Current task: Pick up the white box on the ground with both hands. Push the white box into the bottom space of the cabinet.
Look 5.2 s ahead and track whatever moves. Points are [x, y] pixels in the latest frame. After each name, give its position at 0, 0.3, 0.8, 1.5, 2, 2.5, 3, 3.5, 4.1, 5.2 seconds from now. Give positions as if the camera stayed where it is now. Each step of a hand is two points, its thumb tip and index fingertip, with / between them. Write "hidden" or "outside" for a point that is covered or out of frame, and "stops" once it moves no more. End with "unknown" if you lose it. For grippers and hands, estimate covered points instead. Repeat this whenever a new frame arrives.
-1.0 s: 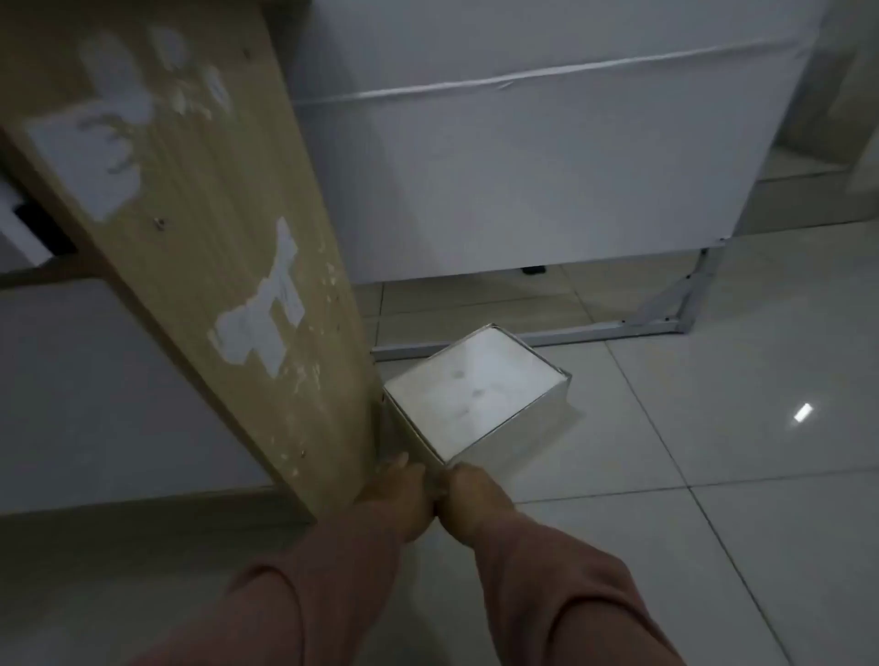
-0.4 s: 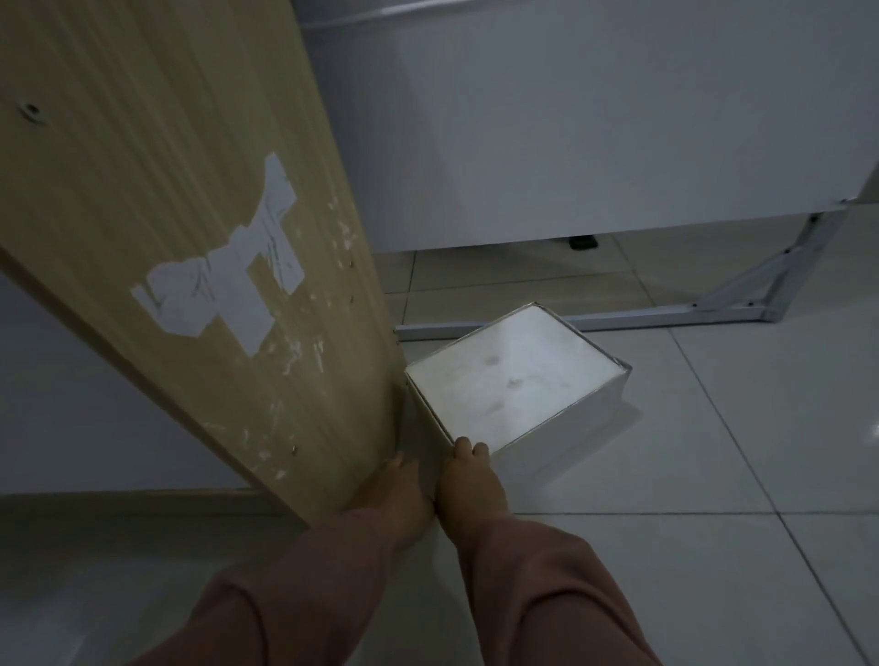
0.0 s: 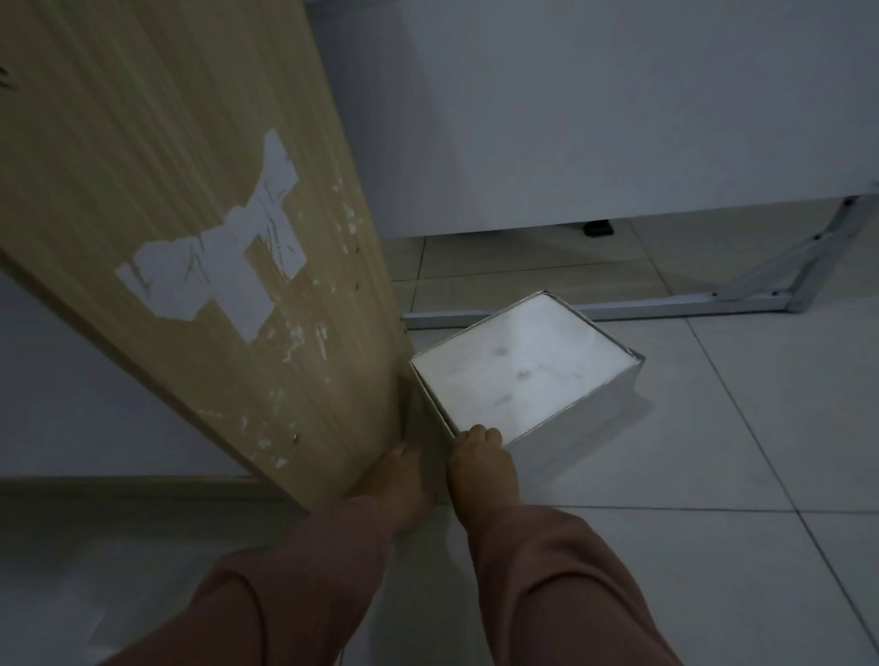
white cardboard box: [523, 382] [517, 386] [514, 418] [521, 430] [526, 435] [533, 438] [520, 426] [490, 511] outside outside
left hand: [431, 485]/[416, 441] [441, 476]/[421, 438] [422, 398]/[397, 412] [414, 377]/[437, 406] [428, 387]/[440, 430] [429, 376]/[470, 421] [421, 408]/[463, 437] [369, 487]/[429, 515] outside outside
right hand: [470, 453]/[467, 442] [478, 462]/[469, 447] [537, 490]/[519, 474] [557, 454]/[568, 469] [588, 444]/[582, 452] [592, 467]/[594, 454] [601, 453]/[588, 439] [629, 533]/[588, 508] outside outside

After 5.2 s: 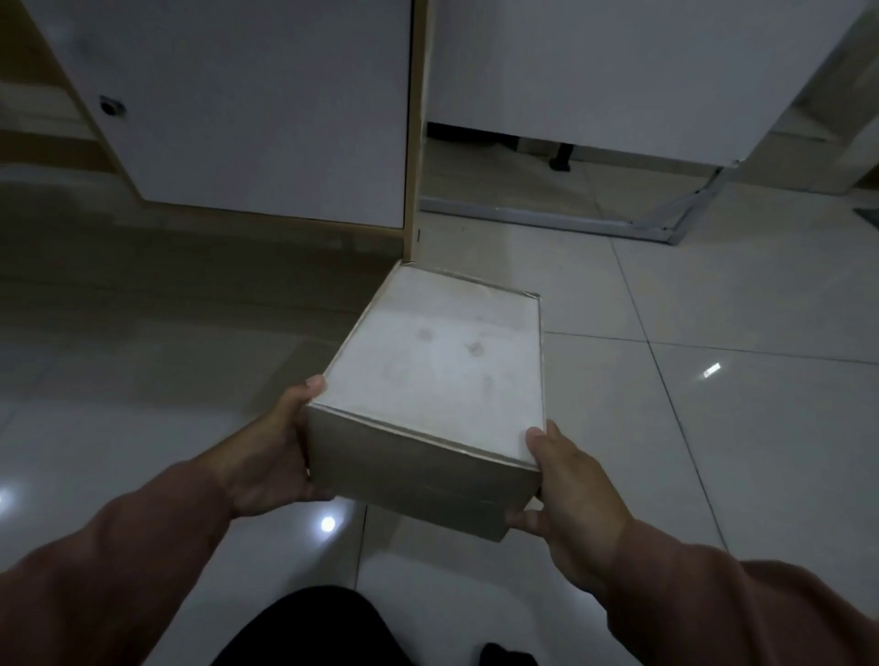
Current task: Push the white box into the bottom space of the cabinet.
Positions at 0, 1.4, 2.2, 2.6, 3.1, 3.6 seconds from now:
white cardboard box: [433, 393] [327, 353] [326, 333] [333, 312] [342, 290] [344, 281]
left hand: [326, 387]/[365, 405] [260, 384]/[267, 385] [325, 396]/[276, 378] [313, 401]/[293, 354] [327, 369]/[301, 321] [334, 340]/[312, 299]
right hand: [529, 439]/[499, 435] [369, 398]/[376, 374] [363, 426]/[343, 389] [369, 392]/[356, 358] [368, 360]/[360, 329] [374, 342]/[365, 308]

